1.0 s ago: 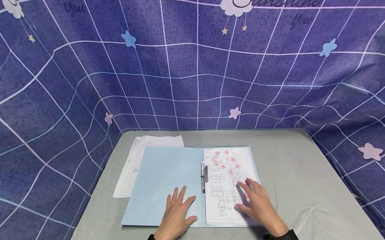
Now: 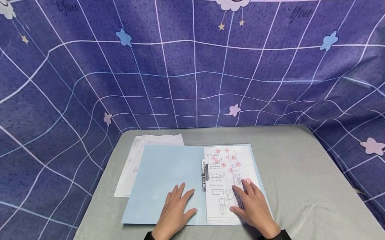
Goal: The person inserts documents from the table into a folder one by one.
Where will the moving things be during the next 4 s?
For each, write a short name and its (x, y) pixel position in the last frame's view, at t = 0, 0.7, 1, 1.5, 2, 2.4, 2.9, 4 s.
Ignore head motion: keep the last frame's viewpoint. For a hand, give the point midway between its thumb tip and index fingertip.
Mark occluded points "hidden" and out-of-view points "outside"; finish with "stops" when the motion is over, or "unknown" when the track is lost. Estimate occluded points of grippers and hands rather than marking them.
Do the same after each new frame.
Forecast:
left hand: (191, 200) (151, 174) (135, 169) (122, 166) (118, 166) (116, 170) (117, 173) (119, 173)

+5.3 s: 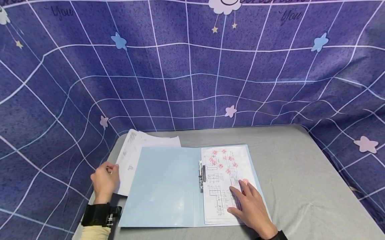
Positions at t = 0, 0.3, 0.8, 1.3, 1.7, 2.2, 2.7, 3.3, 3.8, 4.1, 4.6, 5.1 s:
white technical drawing sheet with small red mark: (131, 158) (129, 156) (125, 149) (116, 139) (123, 138) (151, 147) (177, 157) (200, 167) (209, 171) (212, 173) (214, 175) (229, 172)
left hand: (111, 167) (107, 162) (97, 154) (86, 151) (86, 152) (115, 159) (141, 165) (163, 173) (173, 177) (175, 178) (178, 180) (189, 189)

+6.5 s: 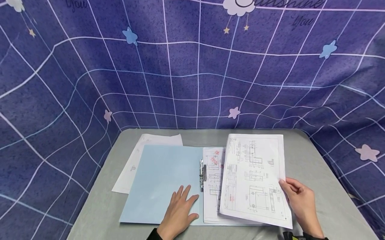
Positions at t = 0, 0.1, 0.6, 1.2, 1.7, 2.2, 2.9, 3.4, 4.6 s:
white technical drawing sheet with small red mark: (254, 177) (253, 177) (242, 180) (234, 182) (232, 182) stops
right hand: (277, 179) (275, 178) (261, 177) (251, 177) (249, 176) (250, 176) (249, 180) (251, 181) (231, 195)

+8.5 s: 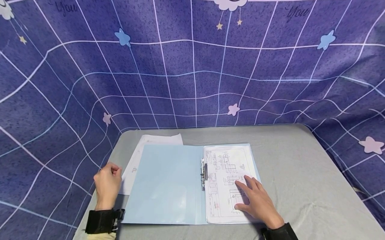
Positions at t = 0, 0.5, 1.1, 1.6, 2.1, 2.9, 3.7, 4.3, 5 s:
white technical drawing sheet with red corner stamp: (135, 159) (135, 159) (135, 159) (135, 159) (135, 159) (136, 159) (132, 156) (127, 149) (130, 142)
left hand: (115, 169) (119, 175) (123, 177) (125, 179) (125, 178) (120, 178) (109, 164) (98, 158) (92, 156)

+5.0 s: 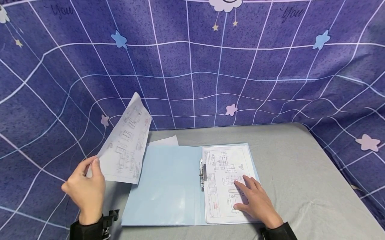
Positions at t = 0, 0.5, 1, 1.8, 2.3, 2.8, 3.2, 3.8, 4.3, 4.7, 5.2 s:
white technical drawing sheet with red corner stamp: (128, 144) (141, 144) (160, 149) (195, 157) (211, 162) (216, 164) (219, 165) (226, 166) (237, 174) (244, 176) (239, 179)
left hand: (90, 158) (103, 161) (122, 165) (157, 170) (172, 173) (176, 175) (179, 176) (183, 182) (183, 195) (183, 200) (183, 200)
right hand: (231, 195) (231, 195) (232, 190) (232, 170) (233, 169) (234, 171) (237, 171) (247, 169) (257, 172) (264, 173) (255, 175)

